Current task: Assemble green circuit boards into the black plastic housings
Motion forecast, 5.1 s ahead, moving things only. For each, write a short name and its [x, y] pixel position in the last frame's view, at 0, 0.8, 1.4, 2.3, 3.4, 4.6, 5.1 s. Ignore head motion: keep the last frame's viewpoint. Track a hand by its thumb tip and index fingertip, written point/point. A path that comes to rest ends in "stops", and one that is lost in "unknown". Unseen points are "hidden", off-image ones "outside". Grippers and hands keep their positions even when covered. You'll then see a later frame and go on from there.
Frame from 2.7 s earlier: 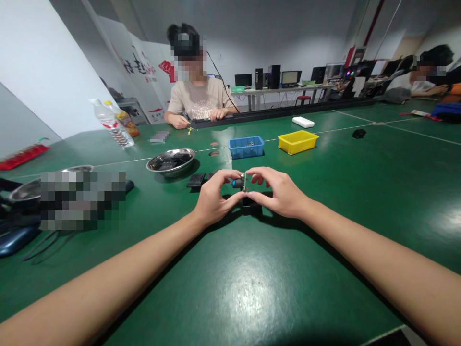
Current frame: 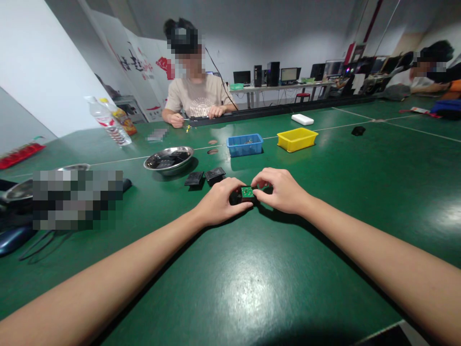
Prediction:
small green circuit board: [247, 193] [252, 188] [251, 183] [246, 193] stops
right hand: [255, 193]/[254, 192] [259, 190]/[256, 187] [260, 186]/[255, 182] [257, 194]/[251, 196] [253, 189]/[255, 190] stops

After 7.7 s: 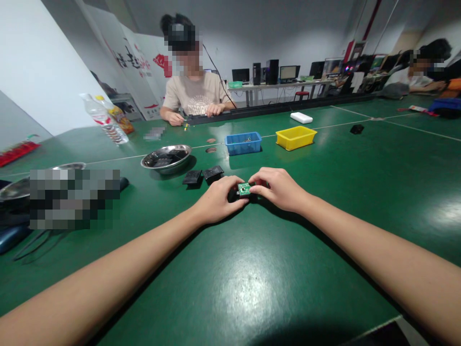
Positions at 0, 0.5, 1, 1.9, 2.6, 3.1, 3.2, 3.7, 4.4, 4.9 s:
black plastic housing: [240, 195] [240, 194] [239, 193] [243, 186] [244, 187] [239, 191] [239, 191] [237, 197] [235, 193] [239, 190]
right hand: [251, 189]/[250, 189] [250, 189]/[249, 189] [250, 190]/[249, 188] [253, 187]/[253, 189] [249, 192]/[253, 190] [251, 196]/[252, 190] [251, 195]/[252, 189] [243, 200]/[248, 197] [266, 171]/[265, 175] [273, 186]/[266, 180]

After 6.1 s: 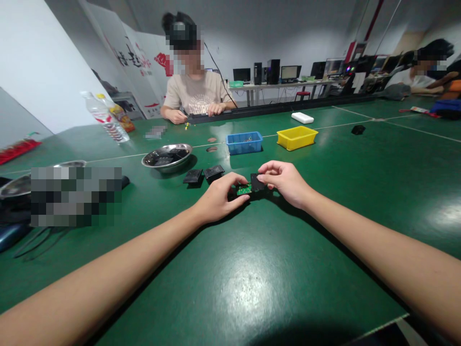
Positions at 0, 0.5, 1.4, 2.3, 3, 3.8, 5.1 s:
flat black plastic cover: [258, 183] [252, 179] [245, 181] [246, 186] [249, 182] [247, 182] [251, 186]
left hand: [248, 197]/[247, 187] [248, 198]/[246, 187] [239, 182]/[240, 184] [241, 185]/[243, 186] [243, 189]/[245, 187] [248, 193]/[241, 182] [251, 200]/[245, 193]
right hand: [257, 179]/[260, 173] [255, 182]/[255, 172] [251, 181]/[252, 183] [247, 193]/[254, 190] [253, 181]/[251, 181] [251, 184]/[250, 173] [253, 192]/[253, 186]

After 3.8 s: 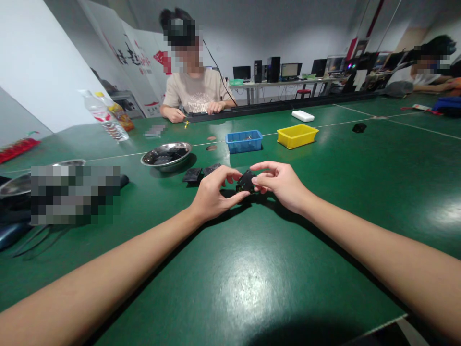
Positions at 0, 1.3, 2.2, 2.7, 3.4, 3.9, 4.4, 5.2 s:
left hand: [247, 192]/[240, 181] [251, 199]/[244, 192] [247, 193]/[245, 187] stops
right hand: [251, 182]/[249, 171] [252, 191]/[252, 184] [253, 192]/[251, 186] [253, 191]/[250, 187] [256, 191]/[250, 186] [256, 193]/[251, 187] stops

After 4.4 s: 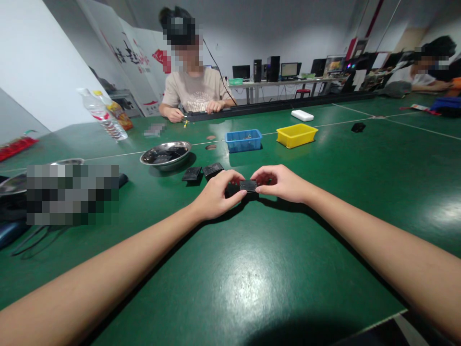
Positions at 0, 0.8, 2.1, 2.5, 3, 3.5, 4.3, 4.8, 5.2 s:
black plastic housing: [243, 190] [244, 191] [245, 192] [246, 192] [246, 189] [242, 181] [231, 174] stops
flat black plastic cover: [248, 185] [248, 188] [248, 188] [248, 188] [247, 183] [242, 175] [230, 169] stops
left hand: [246, 192]/[244, 184] [245, 192]/[243, 186] [246, 192]/[250, 189] [245, 193]/[252, 191] [241, 185]/[250, 183] [235, 184]/[245, 178] [233, 187]/[234, 170] [169, 158]/[165, 150] [164, 176]/[160, 167]
right hand: [256, 192]/[252, 185] [255, 194]/[253, 186] [255, 191]/[251, 189] [254, 191]/[250, 189] [258, 187]/[249, 185] [257, 186]/[252, 180] [256, 185]/[254, 186] [259, 182]/[258, 185] [259, 182]/[258, 186]

